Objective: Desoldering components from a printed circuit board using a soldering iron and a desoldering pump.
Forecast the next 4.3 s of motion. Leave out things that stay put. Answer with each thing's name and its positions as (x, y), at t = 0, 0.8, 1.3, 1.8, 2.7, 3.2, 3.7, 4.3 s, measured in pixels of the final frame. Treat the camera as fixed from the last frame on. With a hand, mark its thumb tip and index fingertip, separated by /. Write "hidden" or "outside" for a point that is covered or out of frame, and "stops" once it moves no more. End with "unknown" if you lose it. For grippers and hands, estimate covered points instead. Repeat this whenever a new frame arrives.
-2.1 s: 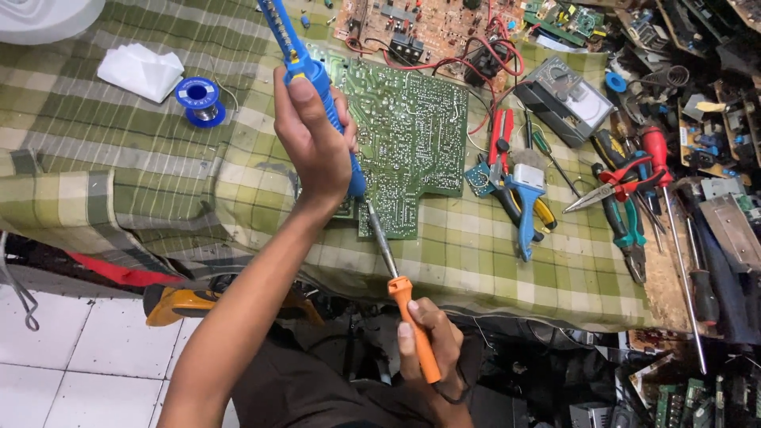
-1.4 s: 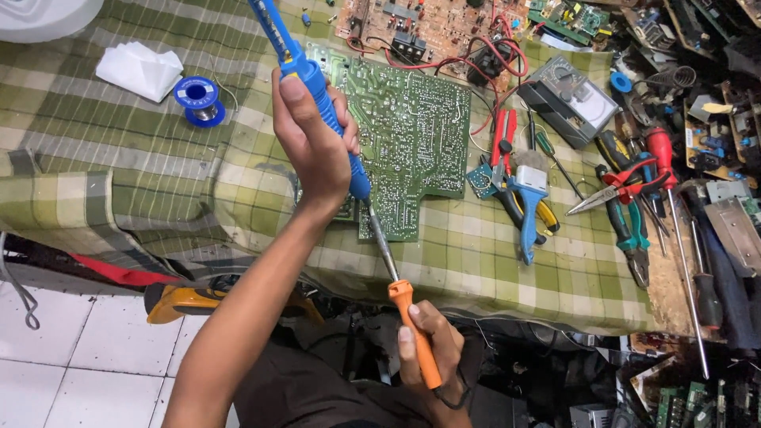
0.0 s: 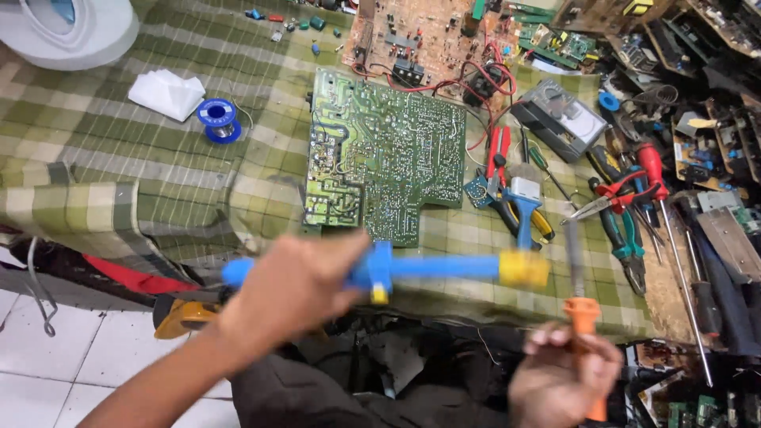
blue desoldering pump with yellow cap: (378, 269) (386, 421) (399, 417) (416, 398) (239, 262) (231, 261) (177, 256) (256, 175)
orange-handled soldering iron: (581, 313) (462, 381) (484, 357) (543, 350) (447, 322) (437, 320) (452, 320) (478, 338)
left hand: (364, 282)/(352, 265) (391, 393)/(384, 415) (418, 400)/(399, 412) outside/(417, 384) (184, 262)/(275, 267) (179, 258)/(267, 266) (125, 264)/(218, 257) (294, 172)/(264, 177)
right hand: (592, 360)/(587, 342) outside (494, 409)/(489, 407) (565, 409)/(550, 402) (399, 361)/(433, 369) (392, 356)/(421, 364) (410, 356)/(438, 357) (465, 378)/(462, 366)

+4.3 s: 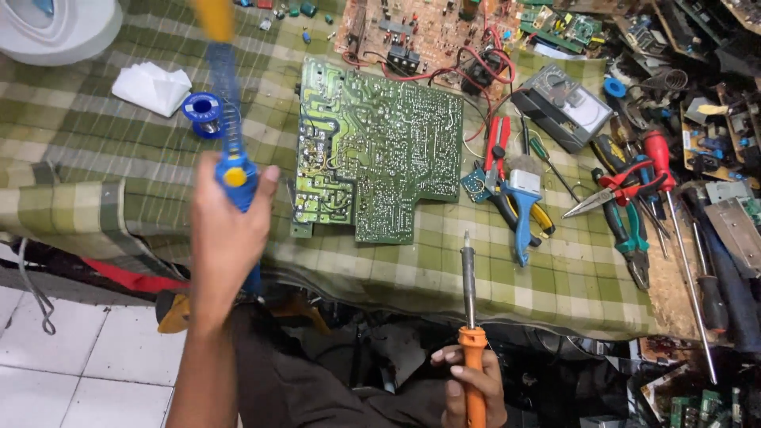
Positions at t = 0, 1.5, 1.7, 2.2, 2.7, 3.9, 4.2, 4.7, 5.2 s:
blue desoldering pump with yellow cap: (237, 174) (347, 51) (361, 72) (360, 77) (346, 76) (349, 83) (348, 82) (342, 89) (336, 89)
orange-handled soldering iron: (472, 339) (434, 325) (420, 311) (405, 294) (406, 293) (405, 296) stops
left hand: (276, 169)/(246, 175) (372, 57)/(378, 59) (368, 87)/(377, 89) (367, 89)/(374, 93) (353, 89)/(363, 91) (356, 95)/(365, 97) (355, 96)/(364, 103) (349, 103)/(359, 107) (341, 99)/(353, 103)
right hand: (458, 380)/(455, 368) (437, 371)/(446, 343) (428, 355)/(430, 338) (413, 329)/(414, 319) (416, 326)/(415, 315) (413, 330)/(414, 322) (409, 328)/(408, 319) stops

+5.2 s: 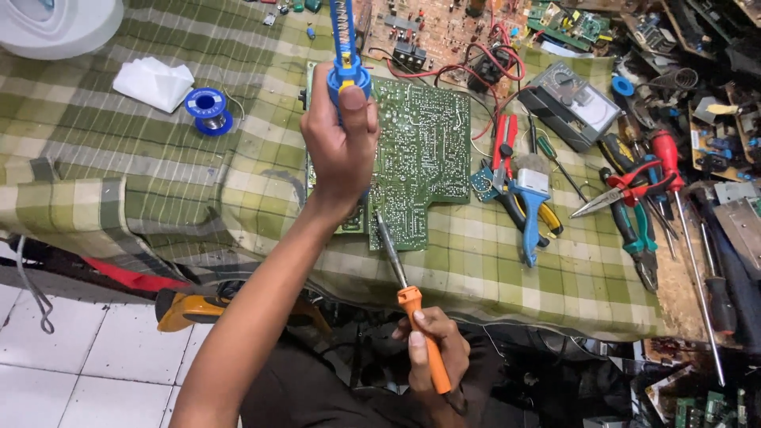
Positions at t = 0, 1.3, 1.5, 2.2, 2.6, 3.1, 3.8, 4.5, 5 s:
blue desoldering pump with yellow cap: (348, 82) (348, 81) (345, 84) (413, 149) (391, 405) (396, 422) (308, 184) (341, 83) (341, 78)
orange-handled soldering iron: (409, 298) (410, 298) (409, 296) (538, 327) (560, 341) (493, 370) (508, 325) (416, 301) (408, 299)
left hand: (355, 92)/(365, 97) (343, 85)/(364, 99) (339, 88)/(361, 100) (428, 191)/(401, 157) (381, 382)/(379, 391) (403, 399)/(396, 423) (326, 206)/(331, 201) (356, 93)/(364, 99) (359, 92)/(364, 96)
right hand: (416, 331)/(413, 323) (417, 330)/(415, 322) (417, 329)/(414, 321) (539, 377)/(541, 355) outside/(572, 391) outside/(498, 426) (526, 379)/(520, 349) (431, 338)/(435, 327) (419, 337)/(421, 326)

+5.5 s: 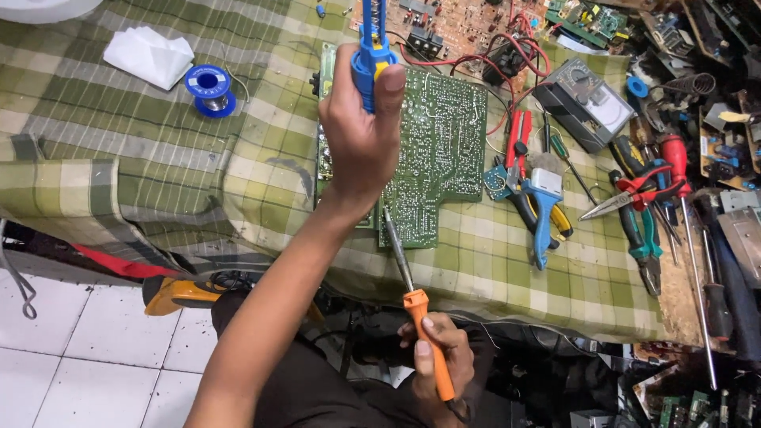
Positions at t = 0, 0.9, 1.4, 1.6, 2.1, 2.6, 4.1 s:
blue desoldering pump with yellow cap: (375, 65) (380, 74) (387, 74) (389, 73) (375, 69) (380, 75) (416, 408)
orange-handled soldering iron: (416, 302) (410, 306) (411, 307) (411, 307) (414, 307) (416, 305) (597, 361)
left hand: (397, 80)/(394, 84) (400, 95)/(394, 92) (411, 93)/(402, 93) (411, 91)/(402, 94) (386, 72)/(387, 89) (386, 79)/(389, 95) (396, 389)/(406, 390)
right hand: (423, 340)/(423, 329) (413, 347)/(416, 338) (413, 348)/(414, 337) (414, 348)/(415, 338) (416, 347)/(418, 337) (419, 345)/(420, 332) outside/(614, 411)

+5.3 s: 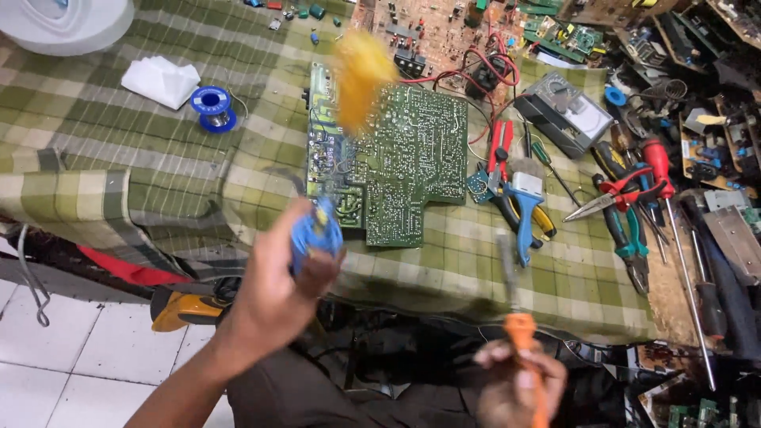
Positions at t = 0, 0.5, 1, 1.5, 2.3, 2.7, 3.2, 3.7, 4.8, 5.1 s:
blue desoldering pump with yellow cap: (319, 226) (309, 66) (352, 69) (342, 64) (350, 71) (358, 75) (366, 83) (375, 89) outside (411, 409)
orange-handled soldering iron: (520, 327) (427, 335) (410, 295) (405, 292) (402, 291) (405, 291) (405, 291) (410, 298) (516, 372) (534, 361)
left hand: (323, 265)/(338, 252) (306, 58)/(330, 81) (366, 75)/(374, 91) (356, 70)/(367, 82) (356, 74)/(374, 87) (360, 75)/(373, 96) (366, 83)/(381, 107) (382, 91)/(392, 102) (398, 399)/(395, 424) (413, 390)/(409, 400)
right hand: (523, 378)/(531, 356) (443, 369)/(445, 366) (422, 328)/(428, 325) (415, 323)/(422, 322) (409, 327)/(410, 323) (411, 325)/(414, 328) (410, 324)/(413, 327) (414, 331)/(414, 325) outside/(517, 423) (546, 417)/(539, 405)

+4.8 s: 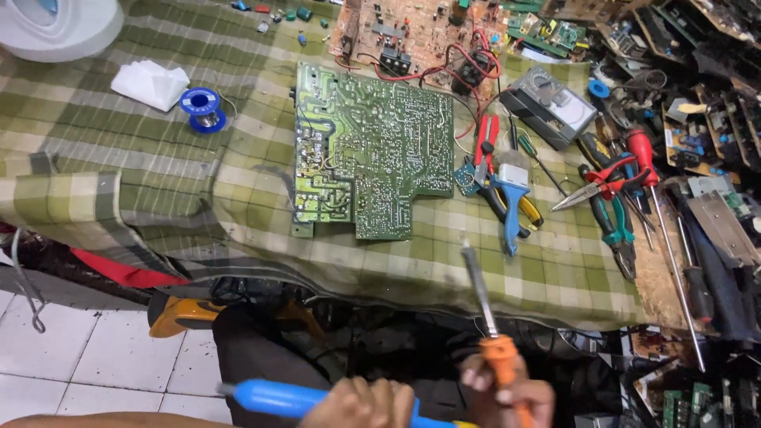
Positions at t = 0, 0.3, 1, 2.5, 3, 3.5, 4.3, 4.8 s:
blue desoldering pump with yellow cap: (386, 413) (401, 393) (312, 55) (256, 138) (254, 260) (253, 332) (254, 300) (238, 283)
orange-handled soldering iron: (498, 350) (517, 340) (432, 296) outside (748, 56) (675, 64) stops
red utility knife: (482, 147) (482, 147) (482, 147) (482, 147) (482, 147) (482, 147) (483, 143) (554, 101)
left hand: (386, 382)/(384, 407) (402, 375)/(398, 385) (320, 59)/(334, 72) (239, 138)/(280, 150) unknown
right hand: (511, 411)/(501, 399) (530, 394)/(523, 383) (448, 333)/(457, 327) outside outside/(736, 62) (680, 54)/(677, 71) (471, 131)/(506, 154) (552, 94)/(554, 106)

